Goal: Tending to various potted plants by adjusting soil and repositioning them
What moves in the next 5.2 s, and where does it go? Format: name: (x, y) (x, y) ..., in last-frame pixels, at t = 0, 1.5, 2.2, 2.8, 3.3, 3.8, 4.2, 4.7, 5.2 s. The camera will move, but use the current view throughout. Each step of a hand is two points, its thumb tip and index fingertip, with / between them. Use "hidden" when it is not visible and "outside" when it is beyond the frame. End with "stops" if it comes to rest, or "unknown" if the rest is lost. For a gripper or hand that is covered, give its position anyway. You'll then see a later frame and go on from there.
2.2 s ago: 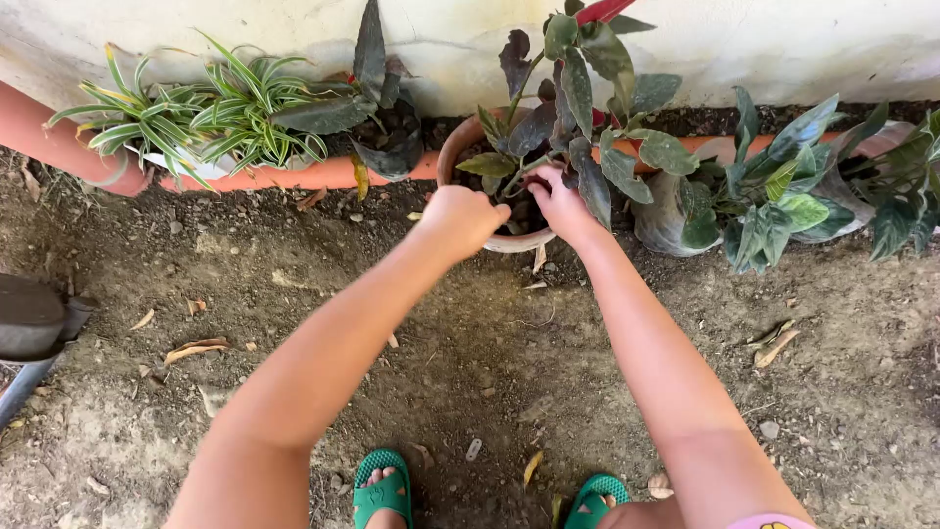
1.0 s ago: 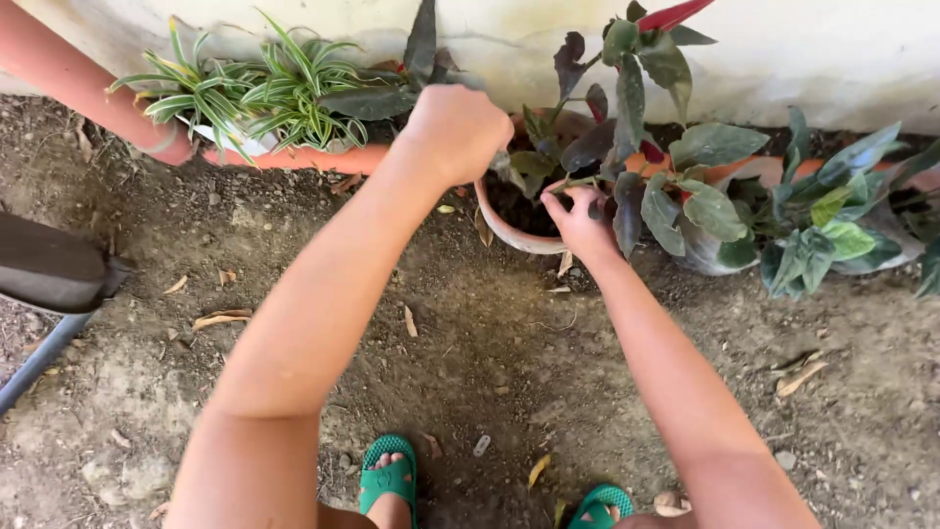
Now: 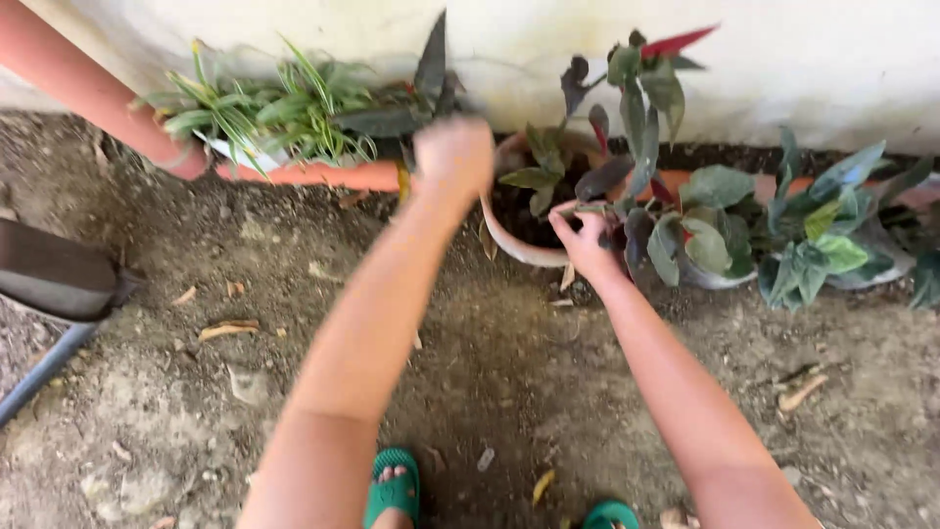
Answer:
green garden trowel: hidden (474, 149) (507, 158) (526, 156) (520, 165) (518, 182) (516, 200) hidden hidden
left hand: (467, 160)/(469, 165) (455, 163)/(455, 145) (483, 154)/(483, 164) (505, 149)/(505, 158) (508, 172)/(507, 155) (523, 172)/(521, 178) (485, 192)/(483, 206) (599, 227)/(591, 232) (585, 244)/(579, 247)
right hand: (550, 211)/(555, 215) (548, 187)/(549, 166) (576, 235)/(576, 227) (585, 201)/(589, 207) (598, 176)/(609, 155) (561, 291)/(560, 275) (630, 197)/(623, 191) (632, 157)/(612, 168) (655, 145)/(618, 163)

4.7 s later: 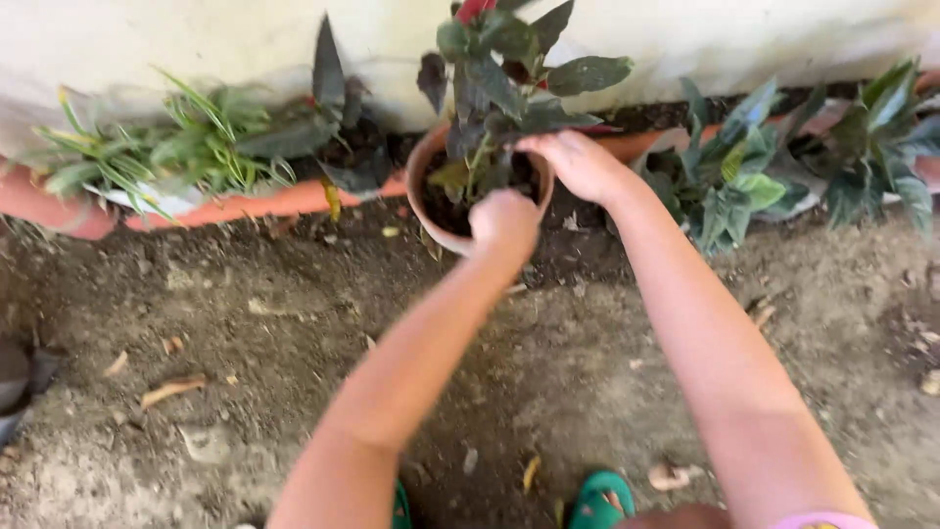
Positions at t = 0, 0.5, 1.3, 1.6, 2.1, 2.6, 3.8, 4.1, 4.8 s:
green garden trowel: hidden hidden (482, 189) (461, 205) (452, 212) (441, 181) (397, 179) (383, 178) outside
left hand: (521, 217)/(515, 222) (508, 236)/(503, 239) (452, 184)/(448, 191) (441, 202)/(445, 192) (437, 214)/(449, 204) (408, 184)/(415, 176) (410, 194)/(408, 197) (379, 214)/(365, 179) (559, 94)/(550, 76)
right hand: (527, 144)/(514, 157) (546, 129)/(520, 151) (532, 126)/(532, 156) (530, 144)/(523, 154) (510, 192)/(511, 179) (493, 230)/(502, 206) (494, 241)/(509, 208) (482, 309)/(502, 306) (769, 192)/(756, 206)

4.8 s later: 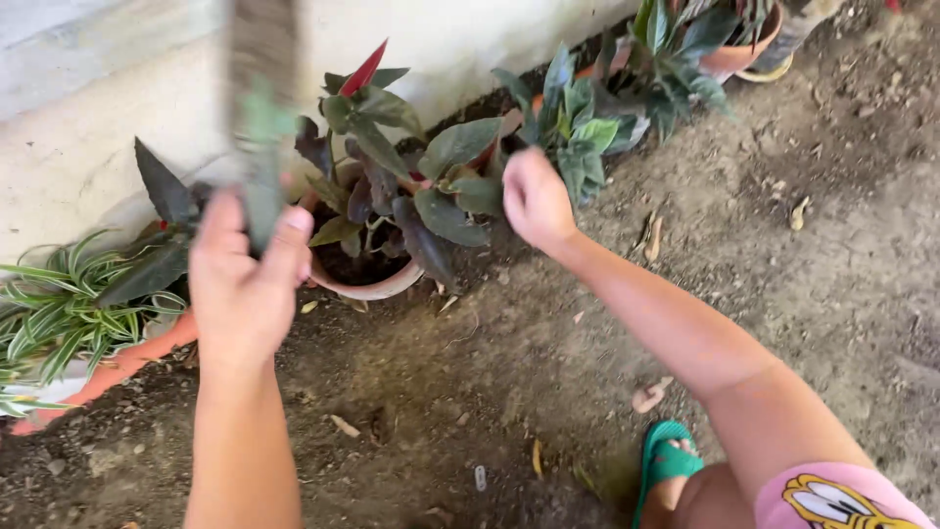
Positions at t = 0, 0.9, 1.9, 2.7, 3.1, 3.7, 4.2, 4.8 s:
green garden trowel: (261, 118) (517, 130) hidden hidden hidden (545, 126) (523, 119) hidden
left hand: (297, 213)/(283, 203) (520, 160)/(515, 168) (520, 143)/(518, 154) (513, 124)/(511, 136) (515, 128)/(513, 146) (520, 128)/(517, 139) (509, 147)/(506, 154) (501, 148)/(502, 159)
right hand: (516, 187)/(515, 201) (546, 138)/(524, 148) (543, 166)/(528, 158) (541, 167)/(526, 155) (541, 169)/(525, 162) (524, 166)/(519, 153) (547, 160)/(538, 169) (556, 161)/(539, 157)

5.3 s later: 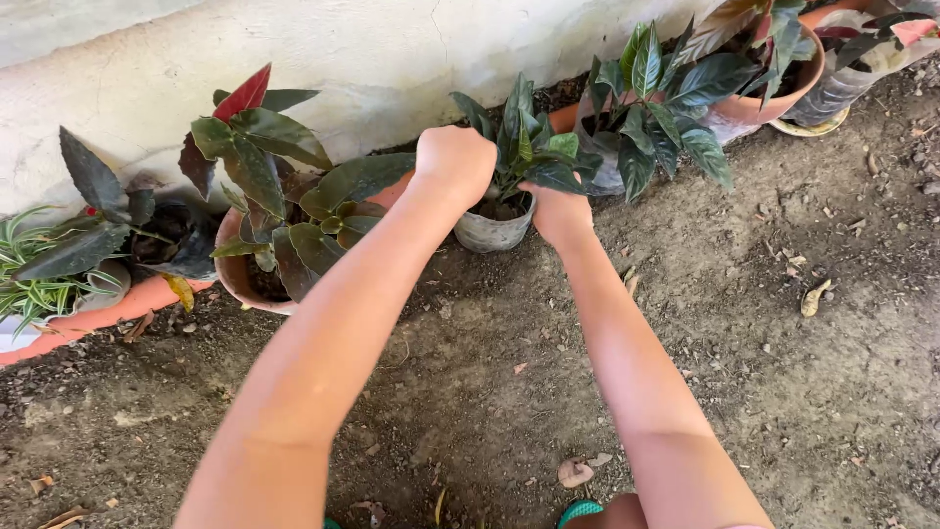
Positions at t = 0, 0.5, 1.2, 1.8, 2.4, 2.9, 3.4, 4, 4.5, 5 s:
green garden trowel: hidden hidden (475, 161) hidden hidden hidden (446, 146) (389, 197) (405, 190) (383, 200)
small grey pot with green leafy plant: (502, 200) (502, 200) (502, 200) (502, 200) (502, 200) (502, 200) (502, 200) (474, 174) (484, 173) (487, 177)
left hand: (467, 169)/(468, 182) (486, 183)/(481, 194) (427, 130)/(444, 159) (401, 99)/(404, 101) (449, 143)/(454, 161) (450, 144)/(458, 149) (430, 177)/(431, 166) (361, 251)/(354, 213) (368, 248)/(361, 215) (353, 257)/(354, 227)
right hand: (546, 204)/(522, 187) (542, 193)/(518, 178) (549, 200)/(517, 174) (542, 186)/(527, 176) (535, 188)/(526, 172) (531, 195)/(538, 175) (589, 196)/(581, 198) (485, 160)/(502, 137) (521, 91)/(497, 110) (507, 80)/(467, 125)

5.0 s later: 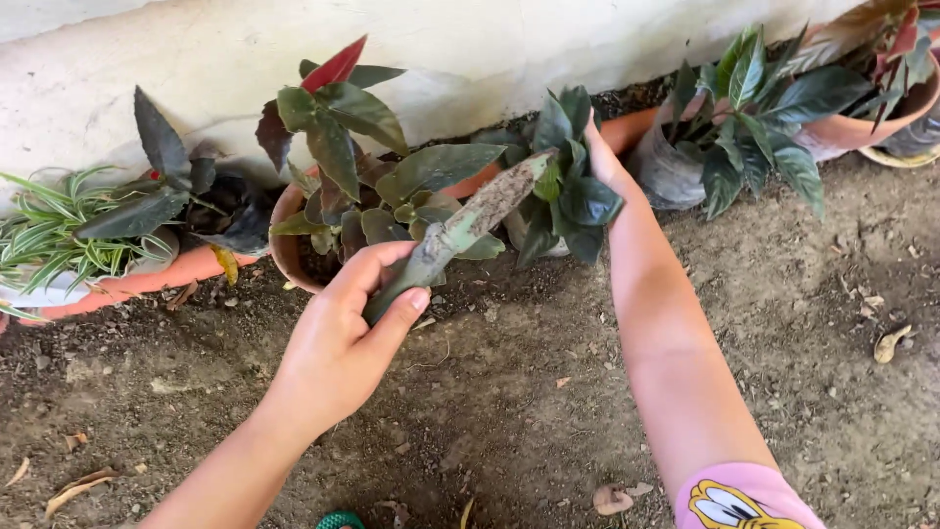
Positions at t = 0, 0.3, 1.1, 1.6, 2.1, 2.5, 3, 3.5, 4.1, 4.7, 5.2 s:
green garden trowel: (458, 232) (442, 235) (494, 200) (447, 228) (615, 127) (611, 167) (680, 121) (749, 145) (769, 194) hidden hidden
small grey pot with green leafy plant: (551, 198) (552, 198) (566, 233) stops
left hand: (420, 295)/(421, 257) (405, 304)/(407, 265) (445, 285)/(450, 239) (417, 306)/(408, 271) (587, 222)/(586, 221) (589, 223)/(594, 217) (644, 170)/(635, 173) (747, 173)/(726, 167) (766, 222)/(742, 207) (731, 194)/(719, 197) (714, 190)/(706, 195)
right hand: (591, 97)/(535, 138) (625, 98)/(566, 113) (644, 232)/(641, 222) (752, 175)/(756, 127) (769, 223)/(744, 209) (759, 291)/(743, 272) outside (798, 210)/(778, 192) (795, 149)/(777, 121) (761, 187)/(735, 175) (766, 186)/(752, 159)

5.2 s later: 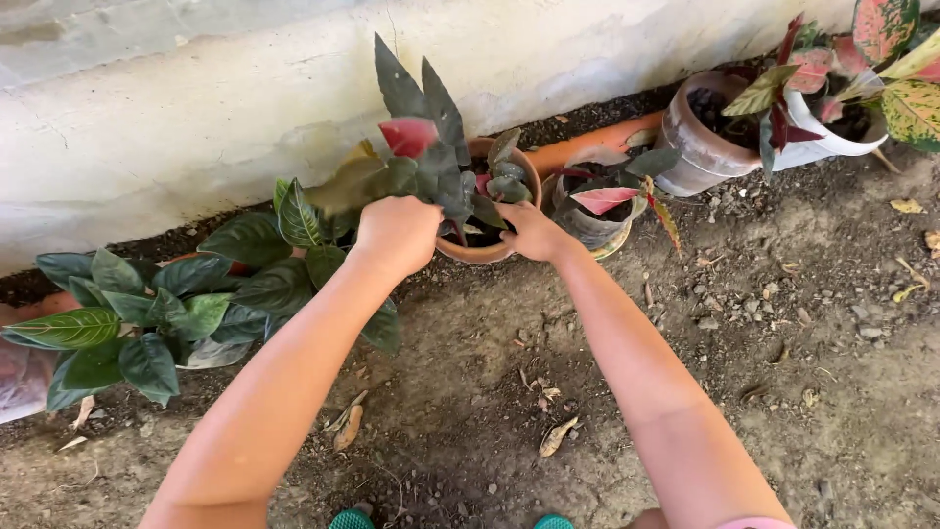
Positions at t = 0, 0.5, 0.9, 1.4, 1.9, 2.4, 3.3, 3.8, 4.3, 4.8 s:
green garden trowel: hidden hidden hidden hidden hidden hidden hidden (480, 115) (453, 60) (428, 40)
left hand: (429, 240)/(421, 246) (423, 200)/(419, 208) (407, 197)/(414, 202) (411, 216)/(403, 221) (408, 220)/(402, 223) (482, 248)/(474, 248) (488, 233)/(477, 243) (442, 127)/(443, 125) (468, 115)/(460, 109) (434, 128)/(426, 96)
right hand: (498, 231)/(488, 202) (497, 227)/(478, 190) (497, 229)/(480, 192) (493, 227)/(478, 194) (491, 235)/(491, 209) (518, 217)/(504, 183) (499, 234)/(510, 185) (476, 189)/(504, 161) (458, 209)/(457, 192) (452, 204)/(476, 158)

